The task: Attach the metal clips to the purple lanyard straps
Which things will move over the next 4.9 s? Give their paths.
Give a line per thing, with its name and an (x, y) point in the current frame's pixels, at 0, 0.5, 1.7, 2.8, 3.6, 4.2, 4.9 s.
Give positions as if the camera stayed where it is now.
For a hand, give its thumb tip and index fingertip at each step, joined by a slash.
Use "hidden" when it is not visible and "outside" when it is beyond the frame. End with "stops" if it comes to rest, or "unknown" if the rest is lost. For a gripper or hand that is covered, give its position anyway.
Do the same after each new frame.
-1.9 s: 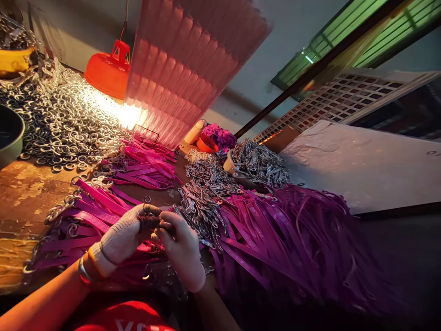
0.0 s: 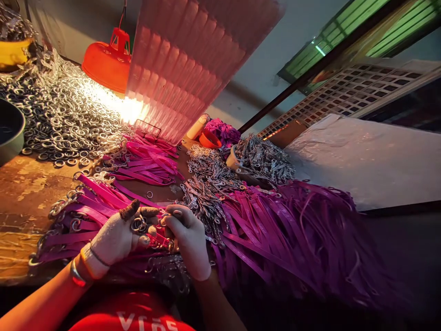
bunch of metal rings: (139, 224) hidden hidden (152, 235) (152, 236) (151, 238) (129, 227)
bunch of silver metal clips: (168, 234) (164, 229) (170, 244) (170, 240) (176, 233) (174, 233) (168, 236)
left hand: (150, 237)/(152, 207) (160, 225)/(161, 225) unknown
right hand: (166, 218)/(166, 213) (166, 222)/(166, 217) (174, 231)/(170, 231) (170, 231)/(174, 231) (182, 224)/(188, 230) (172, 223)/(180, 225) (163, 221)/(167, 218)

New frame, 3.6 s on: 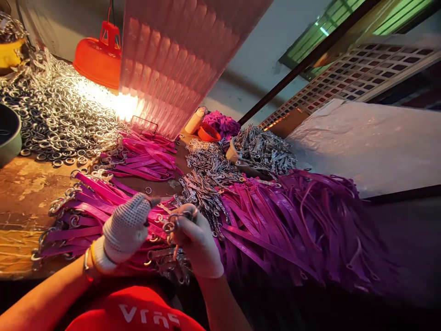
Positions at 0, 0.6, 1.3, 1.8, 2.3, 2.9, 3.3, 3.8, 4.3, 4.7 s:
bunch of metal rings: (147, 230) (147, 231) (125, 222) hidden hidden hidden hidden hidden hidden (158, 217)
bunch of silver metal clips: (171, 226) (169, 226) (163, 229) (163, 228) hidden hidden hidden (177, 223) (177, 222) (176, 213)
left hand: (145, 219)/(159, 203) (162, 219)/(162, 217) (138, 199)/(145, 204) (153, 217)/(145, 222) (160, 213)/(149, 215) (148, 216)/(142, 227) (150, 212)/(141, 226) unknown
right hand: (176, 217)/(183, 222) (167, 216)/(175, 218) (158, 215)/(162, 212) (155, 217)/(153, 215) (161, 217)/(149, 210) (148, 223)/(136, 210) (152, 217)/(141, 203) (185, 209)/(175, 202) (179, 213)/(172, 204) (177, 216)/(174, 200)

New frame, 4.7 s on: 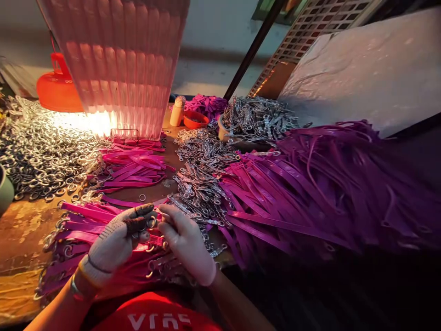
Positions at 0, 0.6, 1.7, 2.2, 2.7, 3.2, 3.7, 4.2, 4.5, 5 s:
bunch of metal rings: (143, 230) hidden hidden hidden (160, 216) hidden hidden hidden hidden hidden
bunch of silver metal clips: (160, 221) (164, 223) (173, 208) (179, 197) (176, 208) (176, 202) (161, 218) (149, 226) (149, 230) (161, 230)
purple lanyard strap: hidden hidden hidden hidden hidden (145, 181) (128, 199) (125, 200) (118, 200) (125, 215)
left hand: (144, 222)/(149, 207) (155, 221)/(158, 210) unknown
right hand: (162, 224)/(156, 208) (162, 214)/(162, 204) (175, 217)/(171, 223) (177, 199)/(171, 195) (173, 212)/(177, 219) (181, 203)/(174, 195) (165, 215)/(156, 210) (155, 224)/(148, 219) (152, 234)/(151, 222) (152, 234)/(162, 229)

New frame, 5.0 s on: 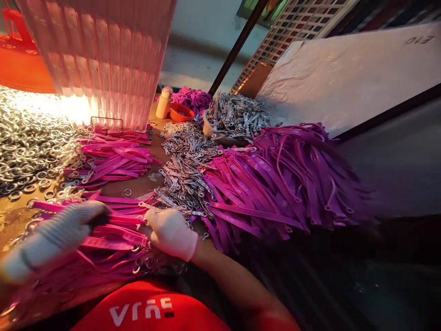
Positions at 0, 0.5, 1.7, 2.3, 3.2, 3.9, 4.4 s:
bunch of silver metal clips: (149, 226) (165, 217) hidden hidden hidden hidden hidden
purple lanyard strap: (110, 213) (120, 205) hidden hidden hidden hidden hidden
handful of silver metal clips: hidden (178, 165) (147, 235) (149, 225) (141, 224) (157, 205) (152, 202)
left hand: (95, 222)/(106, 221) (110, 201)/(120, 204) unknown
right hand: (140, 230)/(150, 224) (178, 161)/(178, 163) (146, 227)/(136, 225) (148, 220)/(141, 212) (143, 219)/(134, 215) (153, 211)/(153, 220) (156, 209)/(150, 198)

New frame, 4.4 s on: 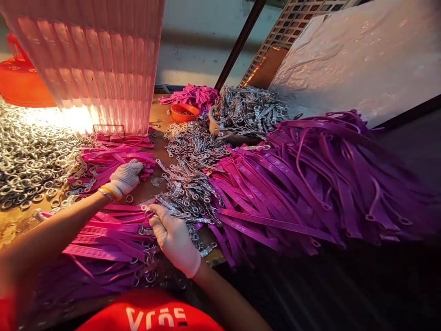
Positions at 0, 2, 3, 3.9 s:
handful of silver metal clips: (149, 211) (144, 234) (115, 241) (135, 245)
purple lanyard strap: (117, 171) (100, 226) (71, 237) hidden
purple lanyard strap: hidden hidden (103, 184) (113, 183)
left hand: (142, 176)/(145, 174) (56, 238)/(69, 222) (115, 234)/(115, 243) (138, 184)/(138, 181)
right hand: (153, 219)/(148, 207) (144, 238)/(161, 232) (119, 240)/(116, 229) (136, 247)/(133, 244)

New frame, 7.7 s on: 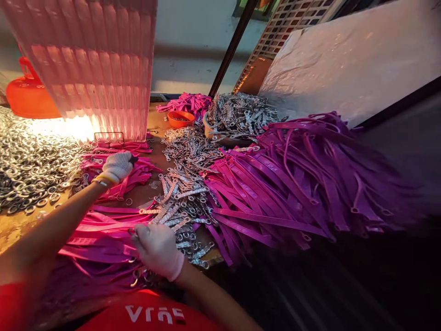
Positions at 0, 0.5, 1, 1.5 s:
silver metal clip: (134, 232) (142, 222) (137, 225) (132, 236)
purple lanyard strap: (124, 169) (130, 170) (108, 216) (94, 230)
left hand: (136, 166)/(134, 167) (149, 162)/(150, 157) (128, 233)/(132, 235) (128, 250)/(136, 251)
right hand: (135, 236)/(138, 234) (146, 224)/(141, 214) (146, 230)/(139, 219) (139, 241)/(134, 228)

